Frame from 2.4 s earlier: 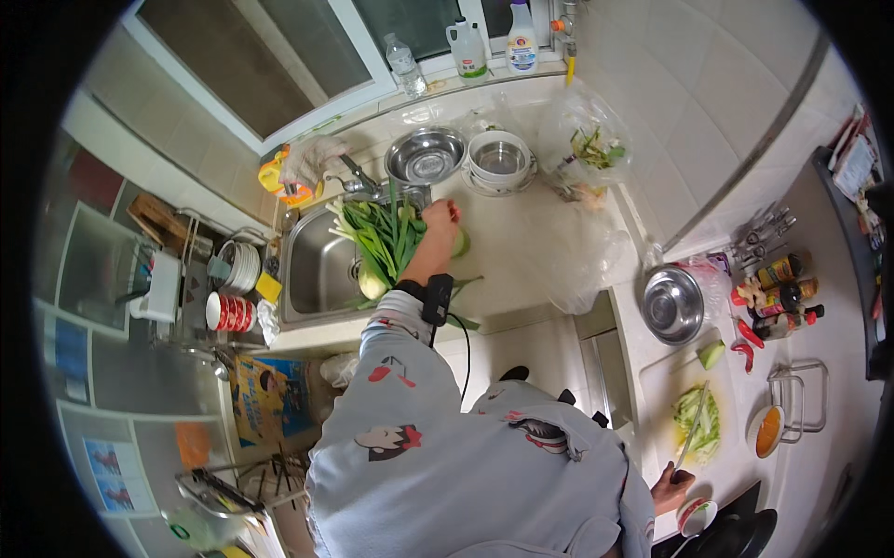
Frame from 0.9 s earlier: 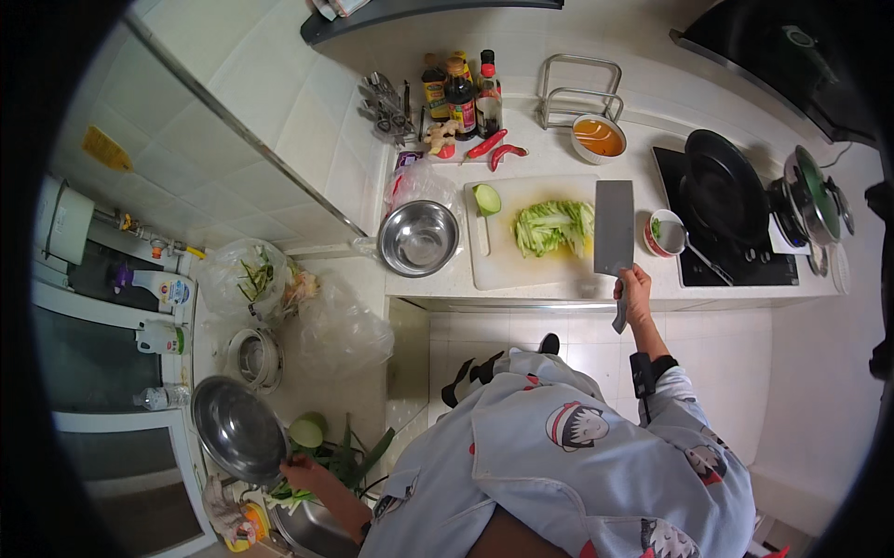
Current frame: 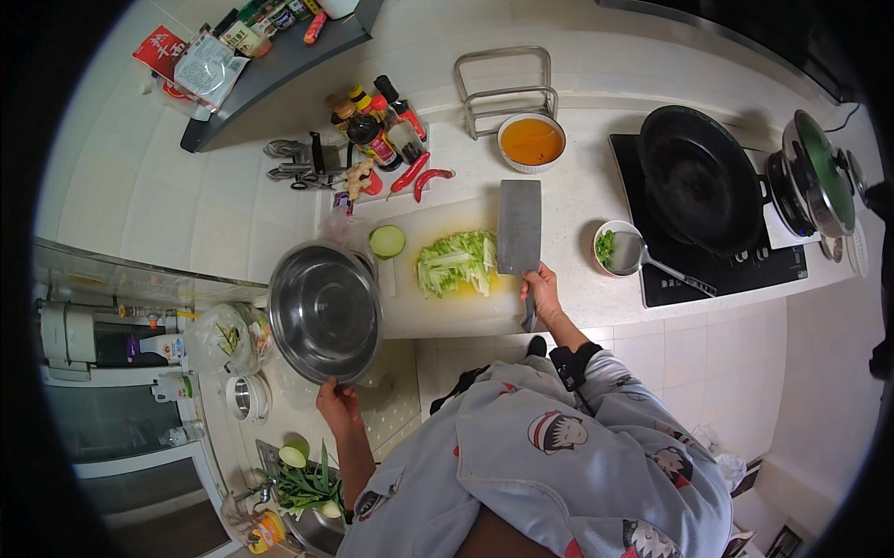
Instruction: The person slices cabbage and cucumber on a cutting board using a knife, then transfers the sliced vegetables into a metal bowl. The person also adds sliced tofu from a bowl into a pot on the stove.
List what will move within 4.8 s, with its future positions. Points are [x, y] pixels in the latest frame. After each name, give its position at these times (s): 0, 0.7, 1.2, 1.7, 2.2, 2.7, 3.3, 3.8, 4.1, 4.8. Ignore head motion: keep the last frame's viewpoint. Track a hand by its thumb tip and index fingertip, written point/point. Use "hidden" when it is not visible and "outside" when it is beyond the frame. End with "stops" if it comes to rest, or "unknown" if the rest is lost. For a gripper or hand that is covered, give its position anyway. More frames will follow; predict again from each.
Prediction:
steel cleaver: [520, 237] [636, 265] [598, 241] [603, 219] [602, 215] [554, 250] [515, 278] [520, 254] [514, 256] [499, 273]
large steel bowl: [326, 314] [506, 281] [514, 295] [553, 286] [568, 281] [573, 287] stops
left hand: [331, 376]/[334, 381] [454, 314]/[454, 322] [456, 324]/[457, 331] [498, 311]/[500, 317] [521, 303]/[521, 309] [515, 305]/[510, 307] [409, 332]/[406, 309] [422, 311]/[409, 284] [455, 283]/[420, 264] [472, 245]/[435, 225]
right hand: [524, 271]/[523, 273] [632, 304]/[631, 307] [610, 274]/[609, 279] [619, 250]/[618, 256] [623, 247]/[624, 257] [566, 285]/[567, 295] [517, 314]/[519, 327] [522, 297]/[527, 299] [514, 298]/[519, 297] [502, 302]/[500, 306]

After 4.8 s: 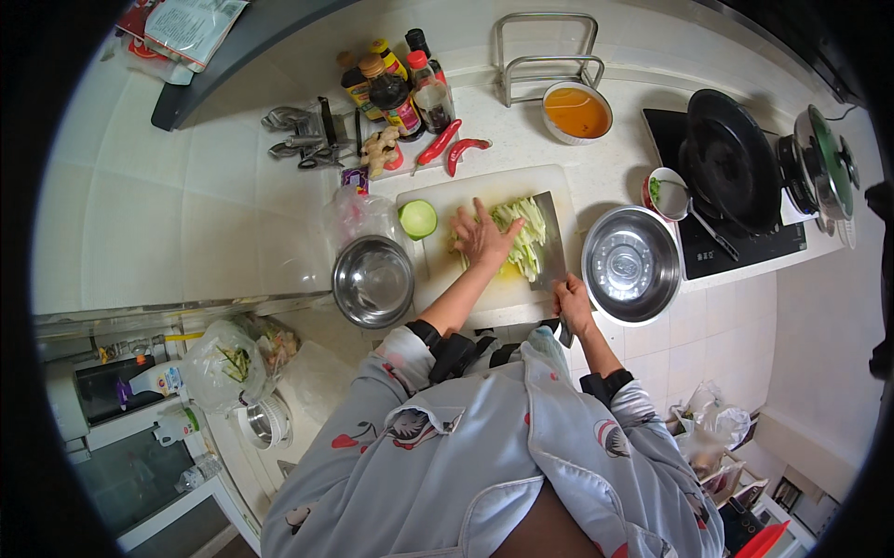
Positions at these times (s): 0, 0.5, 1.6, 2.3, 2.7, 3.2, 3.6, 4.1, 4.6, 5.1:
steel cleaver: [549, 251] [532, 250] [663, 269] [669, 272] [582, 246] [539, 238] [551, 251] [504, 253] [559, 250] [660, 283]
sliced cabbage: [511, 236] [519, 237] [625, 268] [621, 267] [495, 231] [496, 231] [496, 234] [500, 234] [563, 230] [634, 271]
left hand: [520, 222]/[473, 201] [540, 228]/[525, 205] [620, 257]/[616, 240] [615, 273]/[620, 272] [488, 247]/[458, 230] [497, 240]/[457, 224] [490, 238]/[465, 219] [503, 236]/[485, 213] [565, 233]/[551, 205] [622, 266]/[621, 244]
right hand: [554, 281]/[552, 286] [526, 283]/[527, 285] [659, 307]/[654, 310] [664, 311]/[659, 318] [591, 287]/[596, 291] [551, 283]/[557, 282] [554, 288]/[554, 297] [511, 287]/[506, 288] [562, 290]/[559, 294] [654, 321]/[650, 329]

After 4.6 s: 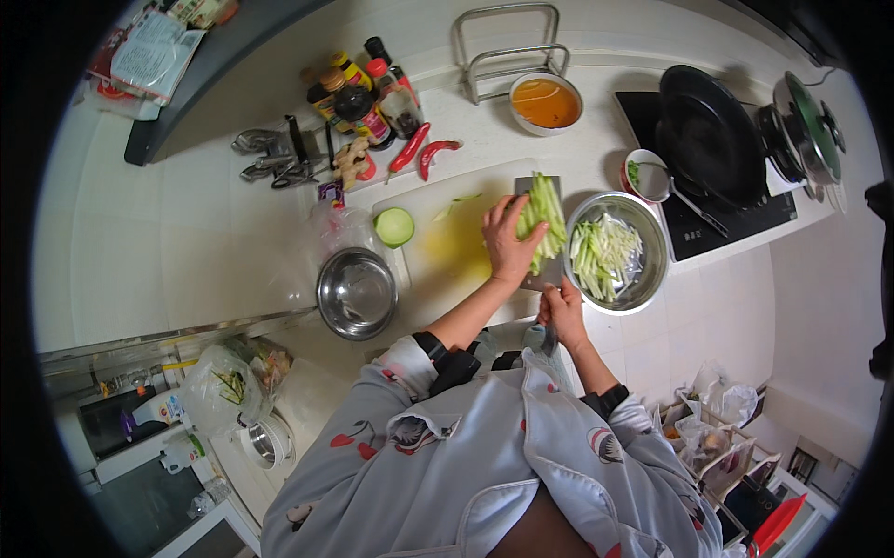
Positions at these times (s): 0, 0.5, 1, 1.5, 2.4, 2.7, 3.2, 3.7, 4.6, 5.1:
steel cleaver: [539, 244] [647, 267] [655, 264] [634, 271] [619, 273] [609, 283] [549, 249] [512, 250] [545, 285] [484, 269]
sliced cabbage: [541, 223] [617, 258] [601, 255] stops
left hand: [543, 227]/[525, 199] [607, 254]/[603, 232] [602, 257]/[613, 247] [545, 225]/[546, 222] [545, 290]/[546, 289] [546, 302]/[544, 299] [477, 212]/[476, 195] [457, 227]/[450, 206] [517, 287]/[522, 284] [456, 265]/[458, 248]
right hand: [546, 284]/[543, 289] [645, 307]/[641, 316] [654, 303]/[650, 310] [637, 311]/[633, 319] [614, 317]/[610, 326] [605, 328]/[604, 341] [546, 294]/[555, 297] [525, 296]/[534, 298] [550, 333]/[558, 337] [510, 311]/[520, 310]

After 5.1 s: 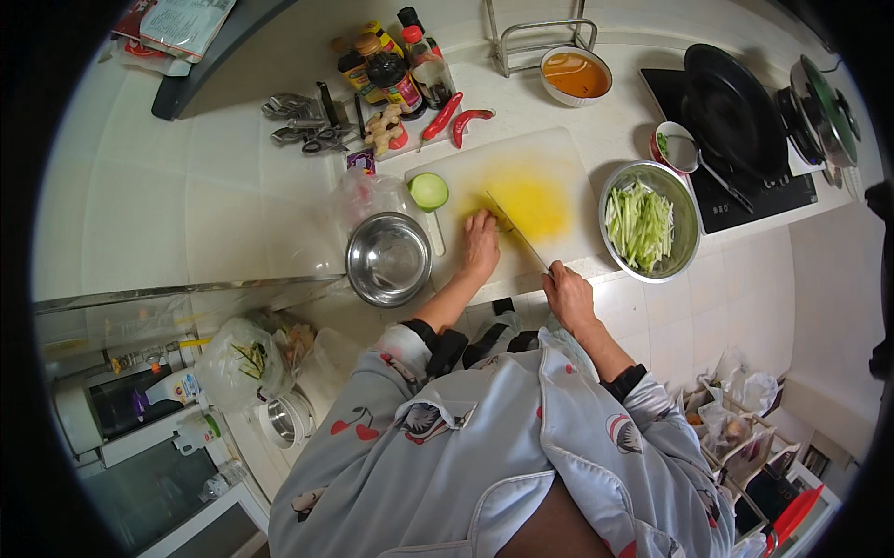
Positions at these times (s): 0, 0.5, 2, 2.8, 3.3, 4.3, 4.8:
steel cleaver: [520, 234] [537, 247] [689, 235] [706, 215] [703, 203] [590, 191] [590, 202]
large steel bowl: [650, 222] [650, 222] [650, 222] [650, 222] [643, 220] [357, 396] [350, 398]
sliced cabbage: [638, 225] [638, 225] [638, 225] [638, 225] [638, 225] [362, 399] [356, 395]
left hand: [490, 234]/[492, 216] [488, 239]/[482, 208] [667, 224]/[666, 220] [616, 237]/[617, 235] [608, 240]/[606, 238] [386, 417]/[391, 417] [447, 259]/[422, 244]
right hand: [546, 277]/[556, 277] [551, 281]/[545, 282] [699, 272]/[696, 279] [713, 248]/[712, 251] [714, 237]/[713, 239] [619, 225]/[626, 233] [612, 240]/[613, 248]

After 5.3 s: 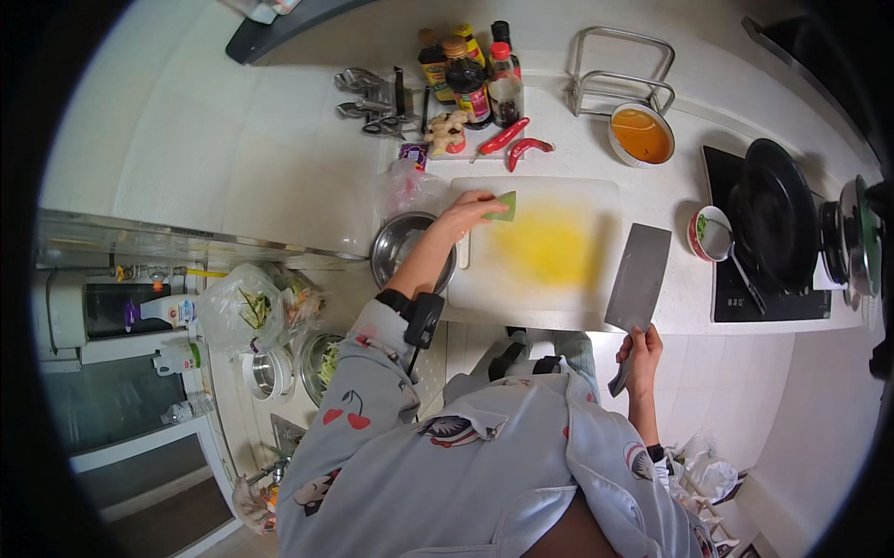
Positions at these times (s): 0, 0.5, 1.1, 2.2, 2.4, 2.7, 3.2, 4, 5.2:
steel cleaver: [637, 285] [635, 262] [614, 252] [578, 245] [568, 230] [581, 247] [567, 231] [564, 226] [552, 221]
thick green cucumber chunk: [500, 206] [555, 252] stops
left hand: [499, 210]/[498, 199] [556, 232]/[552, 237] [570, 239]/[540, 224] [560, 272]/[570, 252] [563, 270]/[571, 250] stops
right hand: [636, 326]/[632, 332] [641, 299]/[639, 308] [628, 292]/[631, 300] [608, 289]/[611, 290] [597, 273]/[601, 275] [612, 288]/[617, 289] [599, 271]/[604, 272] [596, 265]/[601, 266] [582, 259]/[588, 259]

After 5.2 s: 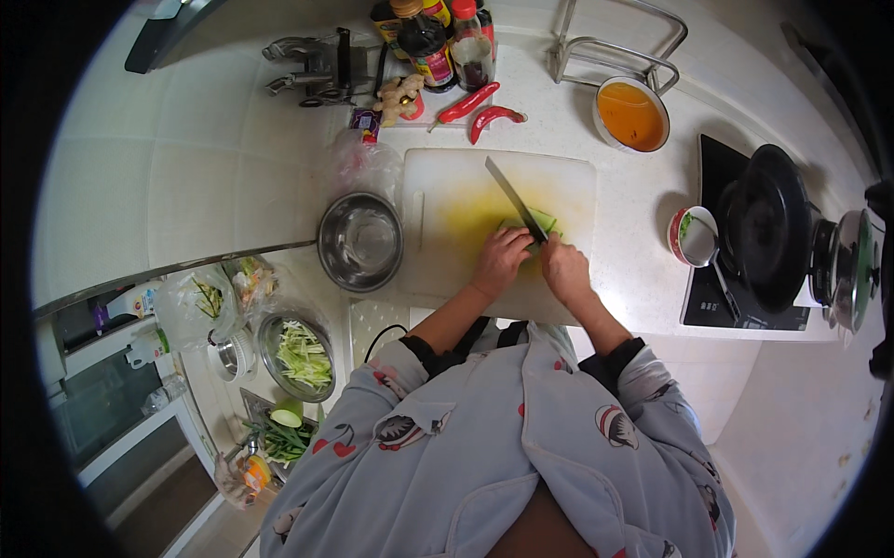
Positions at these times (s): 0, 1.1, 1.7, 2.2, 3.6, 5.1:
steel cleaver: [517, 202] [534, 201] [543, 225] [542, 232] [516, 236] [507, 221]
left hand: [527, 253]/[530, 239] [520, 251]/[523, 241] [520, 255]/[521, 236] [516, 259]/[523, 240] [508, 258]/[512, 240] [508, 256]/[510, 238]
right hand: [547, 248]/[554, 248] [556, 245]/[563, 247] [564, 271]/[570, 276] [563, 281]/[570, 285] [548, 287]/[550, 285] [541, 274]/[545, 273]

